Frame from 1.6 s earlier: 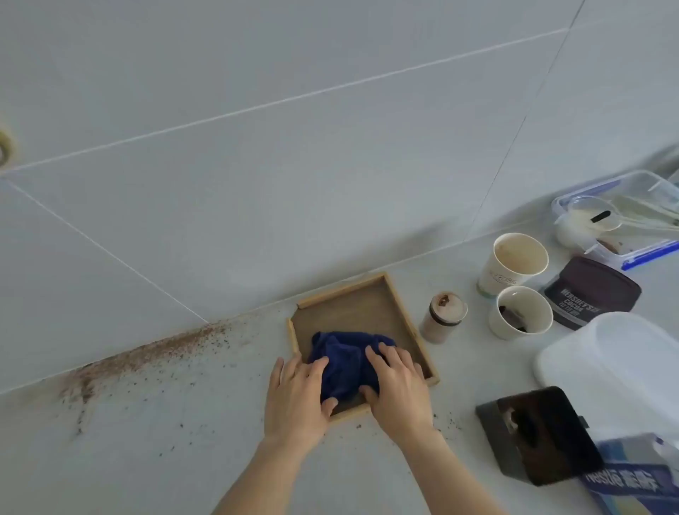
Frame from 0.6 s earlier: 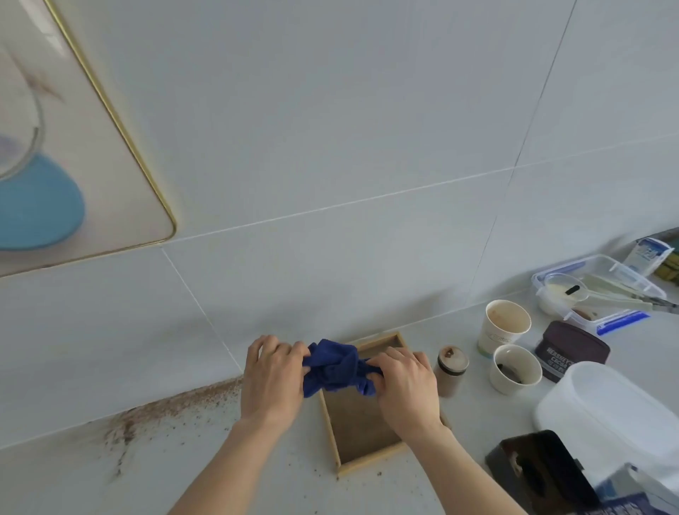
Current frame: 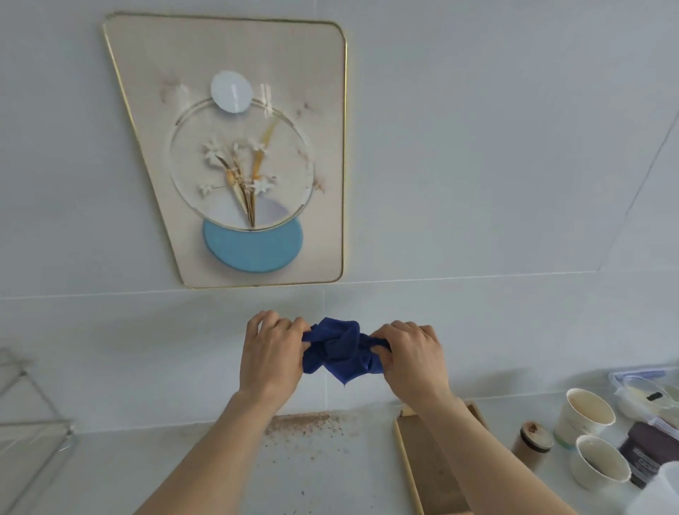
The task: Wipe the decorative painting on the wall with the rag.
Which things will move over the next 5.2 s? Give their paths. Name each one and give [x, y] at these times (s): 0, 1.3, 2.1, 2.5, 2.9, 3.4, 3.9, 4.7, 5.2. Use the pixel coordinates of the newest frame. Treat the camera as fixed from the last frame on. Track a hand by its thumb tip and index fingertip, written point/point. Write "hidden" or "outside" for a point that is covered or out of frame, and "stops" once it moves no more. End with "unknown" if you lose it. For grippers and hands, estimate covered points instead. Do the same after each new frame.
dark blue rag: [342, 348] [323, 194] [319, 190] [332, 181] [330, 224] [303, 170] [312, 154] [327, 132] [317, 80]
left hand: [304, 338]/[304, 337] [267, 216]/[269, 187] [280, 177]/[268, 135] [281, 176]/[269, 135] [281, 177]/[268, 136] [276, 179]/[246, 118] [281, 184]/[249, 123] stops
right hand: [384, 339]/[373, 341] [315, 198]/[322, 168] [323, 190]/[315, 176] [340, 186]/[329, 170] [345, 234]/[328, 217] [313, 182]/[296, 156] [328, 170]/[310, 140] [336, 143]/[322, 117] [328, 100]/[309, 69]

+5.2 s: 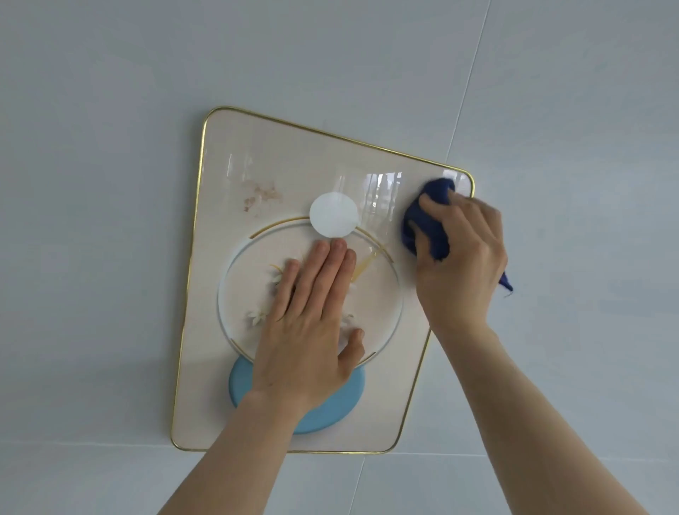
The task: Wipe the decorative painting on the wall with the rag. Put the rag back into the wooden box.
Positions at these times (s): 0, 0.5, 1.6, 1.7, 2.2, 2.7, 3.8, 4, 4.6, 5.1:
dark blue rag: [429, 219] [406, 264] [350, 247] [315, 224] [252, 193] [299, 161] [324, 305] [334, 363] outside outside
left hand: [354, 324]/[341, 248] [355, 325]/[340, 250] [289, 291]/[204, 193] [285, 302]/[194, 196] [283, 311]/[193, 199] [285, 312]/[189, 197] [264, 322]/[187, 199] [253, 320]/[191, 204] outside/[400, 502] outside
right hand: [439, 243]/[430, 209] [411, 271]/[405, 250] [343, 251]/[338, 218] [312, 237]/[305, 205] [265, 209]/[240, 186] [307, 181]/[290, 155] [337, 331]/[312, 312] [327, 362]/[312, 354] outside/[409, 514] outside

